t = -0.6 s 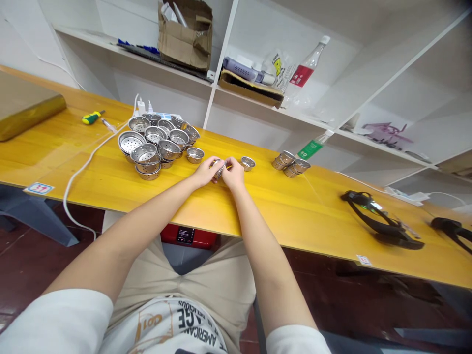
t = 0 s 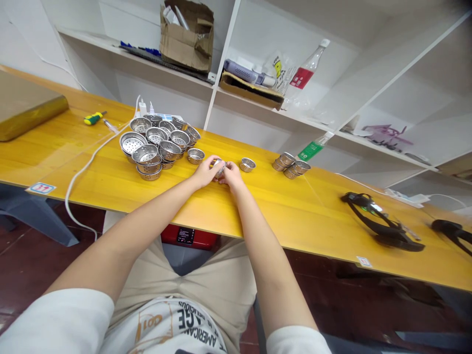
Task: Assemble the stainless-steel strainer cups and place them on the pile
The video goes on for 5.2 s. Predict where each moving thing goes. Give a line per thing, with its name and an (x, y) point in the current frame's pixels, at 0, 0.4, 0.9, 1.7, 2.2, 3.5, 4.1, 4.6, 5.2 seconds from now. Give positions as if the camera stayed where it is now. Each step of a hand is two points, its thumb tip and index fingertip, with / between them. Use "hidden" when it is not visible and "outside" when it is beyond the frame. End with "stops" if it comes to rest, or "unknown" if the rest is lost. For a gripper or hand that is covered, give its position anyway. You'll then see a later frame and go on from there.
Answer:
stainless-steel strainer cup: (219, 169) (217, 166) (217, 167) (215, 170) (214, 168) (225, 154) (198, 151) stops
left hand: (225, 163)/(223, 163) (221, 160)/(220, 159) (216, 164)/(220, 158) (216, 156)/(217, 163) (212, 152)/(216, 159) (224, 177)/(219, 185) (224, 188)/(221, 191) (218, 172)/(218, 175) (202, 163)/(203, 159)
right hand: (218, 164)/(223, 166) (218, 167)/(222, 168) (222, 163)/(225, 164) (217, 160)/(226, 169) (219, 157)/(227, 166) (227, 157)/(230, 162) (209, 152)/(212, 156) (221, 163)/(219, 166) (219, 168)/(215, 168)

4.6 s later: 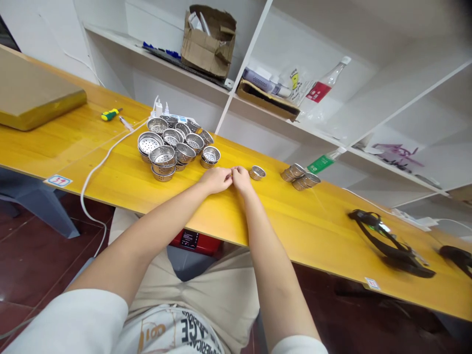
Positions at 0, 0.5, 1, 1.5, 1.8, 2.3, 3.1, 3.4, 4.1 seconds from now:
stainless-steel strainer cup: (211, 154) (212, 154) (226, 161) (223, 151) (216, 153) (227, 167) hidden hidden hidden
stainless-steel strainer cup: (208, 163) (215, 167) (222, 171) (229, 175) (231, 172) (237, 165) (231, 167) stops
left hand: (230, 178)/(229, 180) (214, 167)/(215, 163) (228, 169)/(229, 170) (225, 161)/(227, 161) (219, 162)/(222, 162) (224, 165)/(229, 166) (227, 151)/(229, 164) (229, 158)/(228, 162) (226, 158)/(228, 163)
right hand: (233, 168)/(230, 171) (230, 173)/(226, 173) (232, 172)/(230, 175) (229, 176)/(231, 178) (234, 173)/(235, 175) (240, 166)/(239, 167) (232, 168)/(233, 166) (232, 162)/(233, 167) (232, 162)/(239, 171)

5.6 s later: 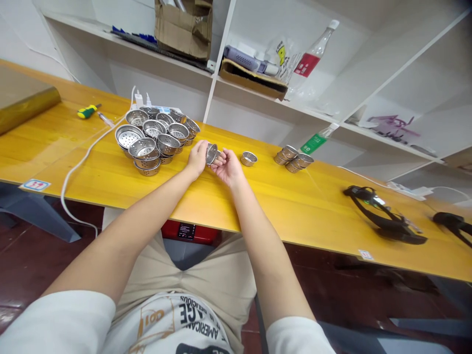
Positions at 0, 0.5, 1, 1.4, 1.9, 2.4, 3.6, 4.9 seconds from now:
stainless-steel strainer cup: (212, 154) (211, 156) (212, 156) (213, 158) (214, 160) (214, 160) (212, 158) (203, 158)
left hand: (206, 138)/(210, 147) (208, 138)/(211, 149) (210, 139)/(213, 151) (213, 140)/(214, 152) (213, 143)/(215, 153) (214, 142)/(215, 153) (212, 147)/(213, 151) (196, 153)/(196, 147)
right hand: (222, 147)/(228, 157) (240, 148)/(240, 155) (239, 151)/(239, 157) (239, 151)/(239, 157) (238, 150)/(238, 157) (237, 150)/(238, 157) (228, 150)/(229, 154) (230, 161)/(227, 165)

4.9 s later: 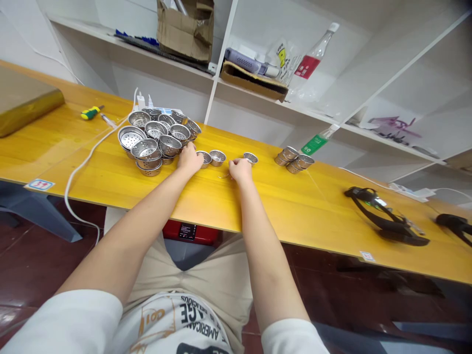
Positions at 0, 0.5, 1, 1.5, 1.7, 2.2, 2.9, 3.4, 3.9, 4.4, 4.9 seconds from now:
stainless-steel strainer cup: (251, 158) (250, 159) (213, 148) (209, 149) (210, 150) (211, 152) stops
left hand: (197, 154)/(196, 148) (212, 153)/(205, 161) (201, 133)/(209, 144) (198, 132)/(211, 148) (201, 134)/(209, 148) (208, 136)/(212, 149) (210, 139)/(213, 151) (212, 141)/(214, 152) (210, 141)/(213, 152) (209, 136)/(212, 149) (209, 137)/(211, 149)
right hand: (231, 162)/(228, 166) (243, 166)/(246, 164) (213, 158)/(216, 158) (205, 163)/(207, 155) (207, 164)/(208, 160) (205, 158)/(213, 163) (211, 151)/(218, 163) (211, 154)/(214, 169) (214, 151)/(219, 169) (247, 138)/(239, 157) (239, 140)/(235, 157)

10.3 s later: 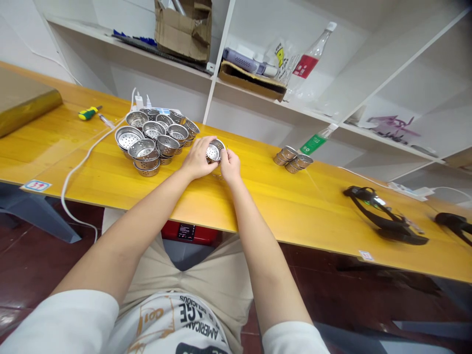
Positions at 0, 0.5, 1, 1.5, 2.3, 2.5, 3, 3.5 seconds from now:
stainless-steel strainer cup: (215, 150) (205, 149) (207, 154) (202, 153) (203, 155) (205, 154) (205, 151) (210, 149)
left hand: (216, 161)/(217, 138) (212, 157)/(203, 138) (212, 163)/(206, 146) (206, 160)/(203, 144) (207, 152)/(203, 142) (211, 161)/(206, 145) (210, 161)/(204, 142) (215, 160)/(209, 140)
right hand: (223, 146)/(221, 159) (226, 146)/(224, 159) (228, 147)/(223, 158) (232, 153)/(226, 159) (220, 166)/(223, 175) (218, 162)/(226, 175) (222, 164)/(220, 161) (225, 164)/(218, 159)

